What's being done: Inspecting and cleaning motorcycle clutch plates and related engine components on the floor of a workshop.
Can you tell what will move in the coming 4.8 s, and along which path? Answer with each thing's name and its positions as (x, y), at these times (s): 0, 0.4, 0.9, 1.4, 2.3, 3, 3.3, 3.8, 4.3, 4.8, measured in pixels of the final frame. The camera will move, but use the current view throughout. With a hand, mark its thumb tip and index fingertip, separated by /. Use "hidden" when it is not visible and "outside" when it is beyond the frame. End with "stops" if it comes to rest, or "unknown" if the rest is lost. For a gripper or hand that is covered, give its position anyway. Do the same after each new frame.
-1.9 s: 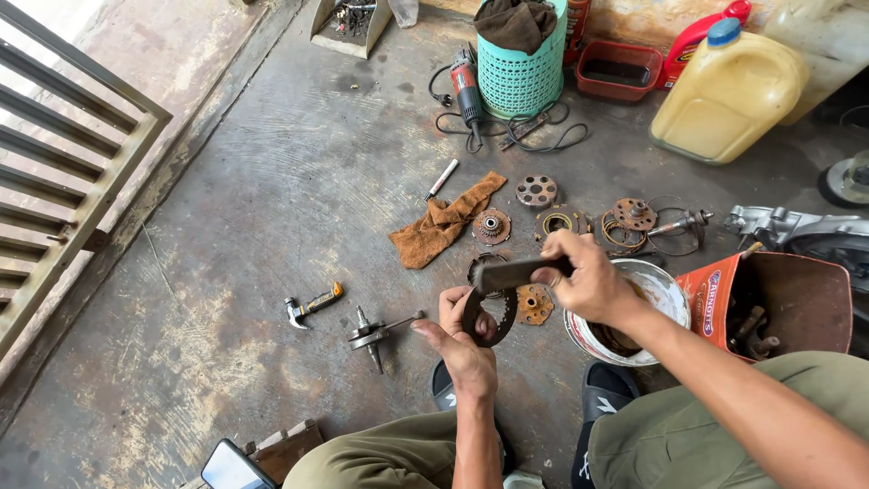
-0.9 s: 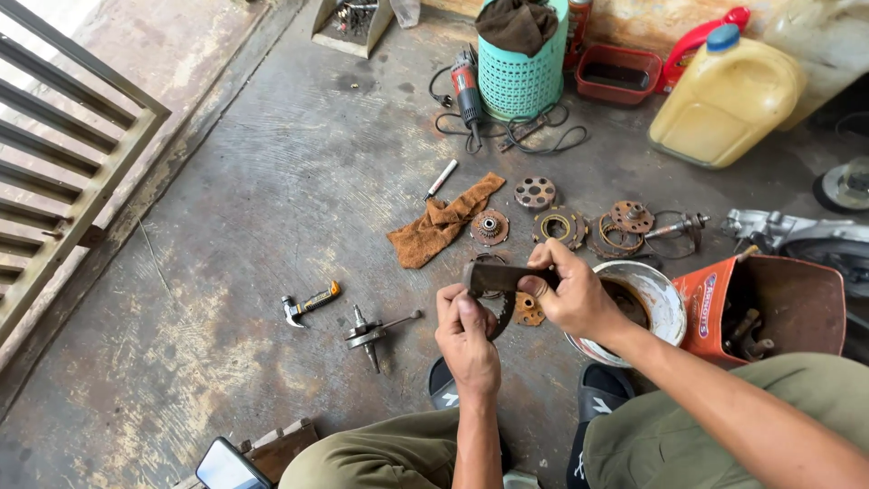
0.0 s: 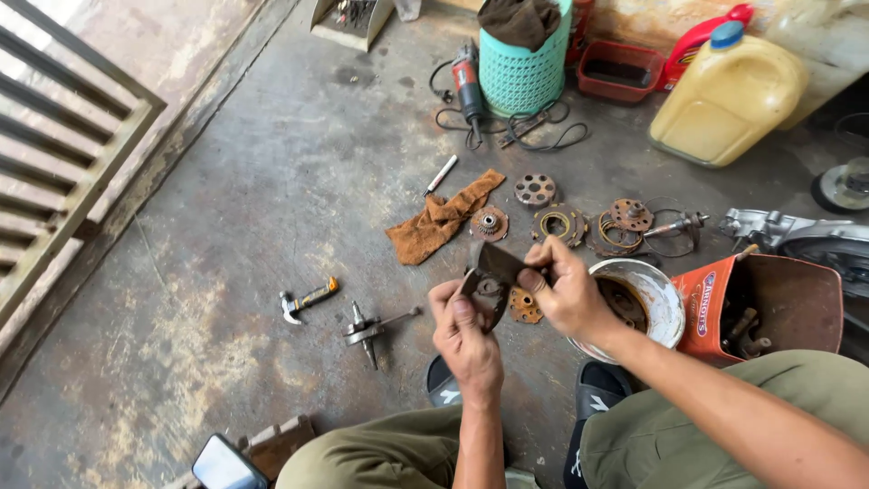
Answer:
dark toothed clutch plate: (483, 299) (471, 294) (474, 300) (470, 299) (480, 299) (502, 285) (511, 284) (529, 278) (507, 297) (478, 293)
wooden-handled wire brush: (523, 273) (519, 285) (521, 276) (519, 279) (553, 233) (549, 242) (562, 239) (583, 234) (546, 245) (526, 255)
left hand: (456, 299)/(481, 285) (440, 303)/(451, 289) (438, 303)/(459, 291) (429, 306)/(452, 295) (433, 301)/(453, 289) (476, 290)/(481, 289) (474, 293)/(490, 286) (511, 310)/(504, 283) (474, 293)/(494, 253) (442, 291)/(445, 260)
right hand: (517, 272)/(534, 274) (520, 295)/(534, 289) (517, 277)/(536, 276) (520, 280)/(539, 280) (559, 213)/(559, 232) (534, 287)/(534, 258) (544, 278)/(548, 262) (557, 262)/(563, 249) (533, 280)/(531, 260) (546, 288)/(528, 236)

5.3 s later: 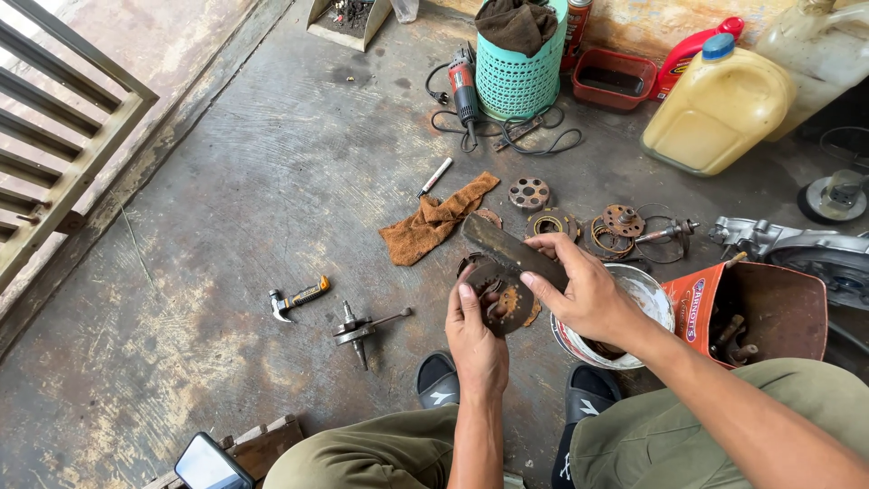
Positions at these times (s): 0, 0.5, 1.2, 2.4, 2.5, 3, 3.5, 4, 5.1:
wooden-handled wire brush: (527, 259) (531, 253) (537, 257) (534, 270) (542, 261) (530, 270) (526, 275) (525, 279) (527, 252)
left hand: (460, 285)/(467, 267) (472, 293)/(468, 283) (464, 296)/(473, 283) (463, 300)/(480, 296) (459, 302)/(473, 282) (456, 304)/(472, 289) (465, 299)/(484, 303) (467, 300)/(488, 301) (450, 296)/(456, 281)
right hand: (529, 281)/(526, 243) (544, 275)/(543, 240) (538, 267)/(554, 250) (517, 279)/(540, 262) (531, 266)/(554, 252) (522, 271)/(544, 263) (513, 280)/(533, 266) (510, 286)/(531, 270) (540, 279)/(534, 254)

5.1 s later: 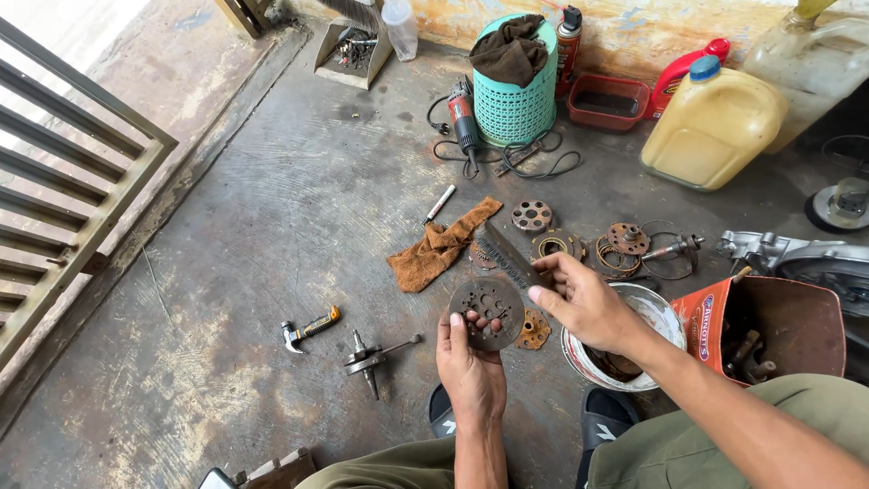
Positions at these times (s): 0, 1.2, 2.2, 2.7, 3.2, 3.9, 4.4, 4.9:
dark toothed clutch plate: (486, 312) (485, 309) (471, 304) (482, 309) (460, 309) (471, 312) (460, 311) (473, 316)
wooden-handled wire brush: (523, 272) (540, 263) (526, 261) (502, 289) (509, 310) (508, 306) (505, 320) (499, 297)
right hand: (537, 298)/(530, 273) (544, 284)/(544, 251) (526, 276)/(535, 249) (499, 307)/(509, 284) (507, 324)/(517, 310) (502, 316)/(518, 306) (499, 335)/(516, 320) (493, 311)/(508, 292)

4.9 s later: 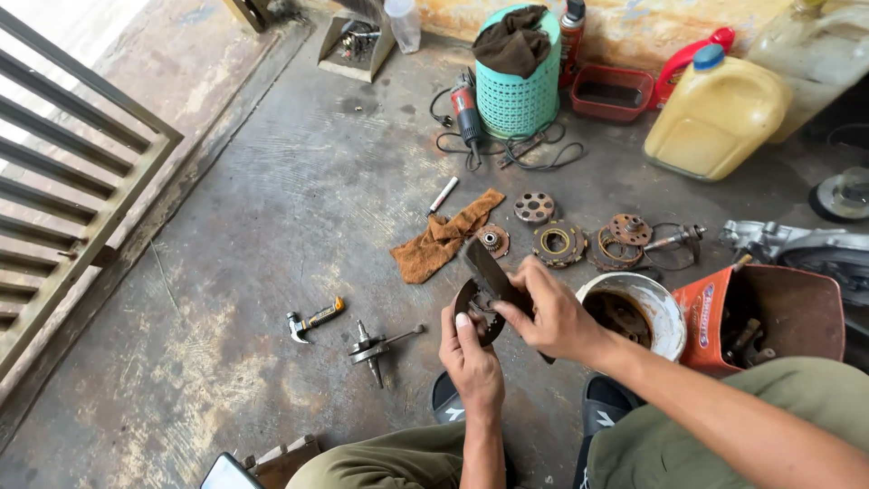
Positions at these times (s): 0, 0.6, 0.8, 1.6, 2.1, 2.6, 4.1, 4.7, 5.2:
dark toothed clutch plate: (479, 311) (468, 310) (467, 310) (474, 309) (471, 311) (484, 309) (505, 309) (492, 294) (497, 295)
wooden-handled wire brush: (506, 292) (508, 303) (508, 311) (515, 309) (511, 309) (520, 299) (527, 282) (572, 237) (548, 271)
left hand: (463, 318)/(475, 297) (456, 317)/(462, 294) (447, 318)/(466, 311) (457, 313)/(468, 298) (453, 316)/(457, 292) (457, 311)/(468, 292) (494, 319)/(499, 300) (472, 312)/(479, 295) (473, 313)/(477, 296)
right hand: (500, 306)/(515, 287) (497, 311)/(517, 303) (502, 328)/(516, 310) (506, 322)/(521, 299) (504, 324)/(516, 299) (513, 314)/(523, 287) (536, 285)/(525, 267) (571, 254)/(573, 227) (534, 289)/(532, 253)

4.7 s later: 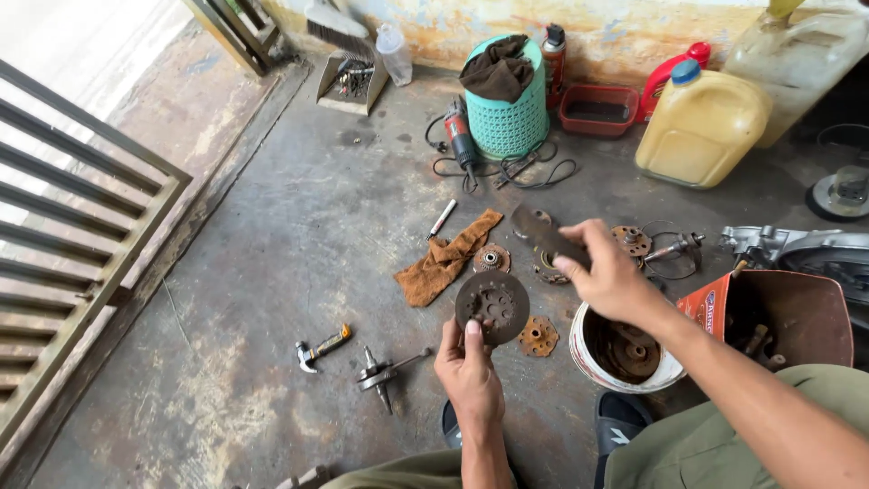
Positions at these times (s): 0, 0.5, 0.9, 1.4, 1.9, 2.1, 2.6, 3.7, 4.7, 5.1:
dark toothed clutch plate: (492, 307) (497, 308) (506, 313) (511, 311) (515, 310) (515, 315) (511, 311) (505, 328) (513, 330) (512, 325)
wooden-handled wire brush: (565, 247) (544, 282) (545, 280) (550, 275) (552, 277) (549, 278) (549, 276) (549, 272) (527, 296) (527, 294)
left hand: (473, 326)/(479, 309) (474, 326)/(477, 310) (474, 322)/(485, 313) (475, 321)/(495, 314) (487, 324)/(499, 320) (481, 319)/(497, 332) (477, 318)/(496, 307) (452, 332)/(485, 306) (500, 328)/(503, 318) (498, 331)/(498, 317)
right hand: (566, 264)/(566, 238) (531, 300)/(527, 265) (535, 304)/(530, 263) (539, 295)/(536, 256) (542, 294)/(542, 254) (539, 299)/(538, 257) (540, 296)/(539, 255) (545, 285)/(539, 251) (522, 301)/(529, 290) (525, 293)/(526, 283)

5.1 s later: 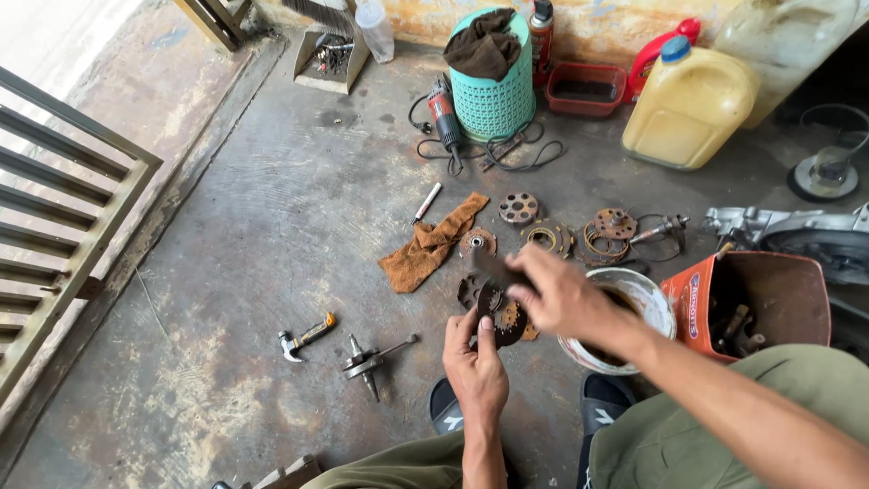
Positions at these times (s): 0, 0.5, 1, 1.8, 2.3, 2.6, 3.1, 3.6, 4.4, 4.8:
dark toothed clutch plate: (501, 314) (498, 318) (496, 321) (495, 322) (490, 322) (490, 321) (488, 318) (495, 299) (506, 231) (506, 225)
wooden-handled wire brush: (516, 283) (511, 287) (504, 290) (498, 294) (492, 293) (492, 291) (488, 291) (567, 236) (598, 245) (582, 236)
left hand: (487, 321)/(487, 306) (486, 322)/(487, 306) (488, 323)/(489, 309) (487, 325)/(486, 315) (482, 329)/(479, 308) (483, 329)/(482, 309) (486, 325)/(485, 308) (473, 307)/(474, 294) (494, 226)/(494, 229) (495, 220)/(496, 223)
right hand: (514, 282)/(515, 271) (524, 284)/(517, 275) (521, 291)/(513, 280) (512, 288)/(489, 259) (505, 288)/(487, 257) (516, 284)/(491, 254) (502, 291)/(487, 264) (558, 239)/(550, 200) (583, 228)/(604, 214) (604, 272)/(597, 227)

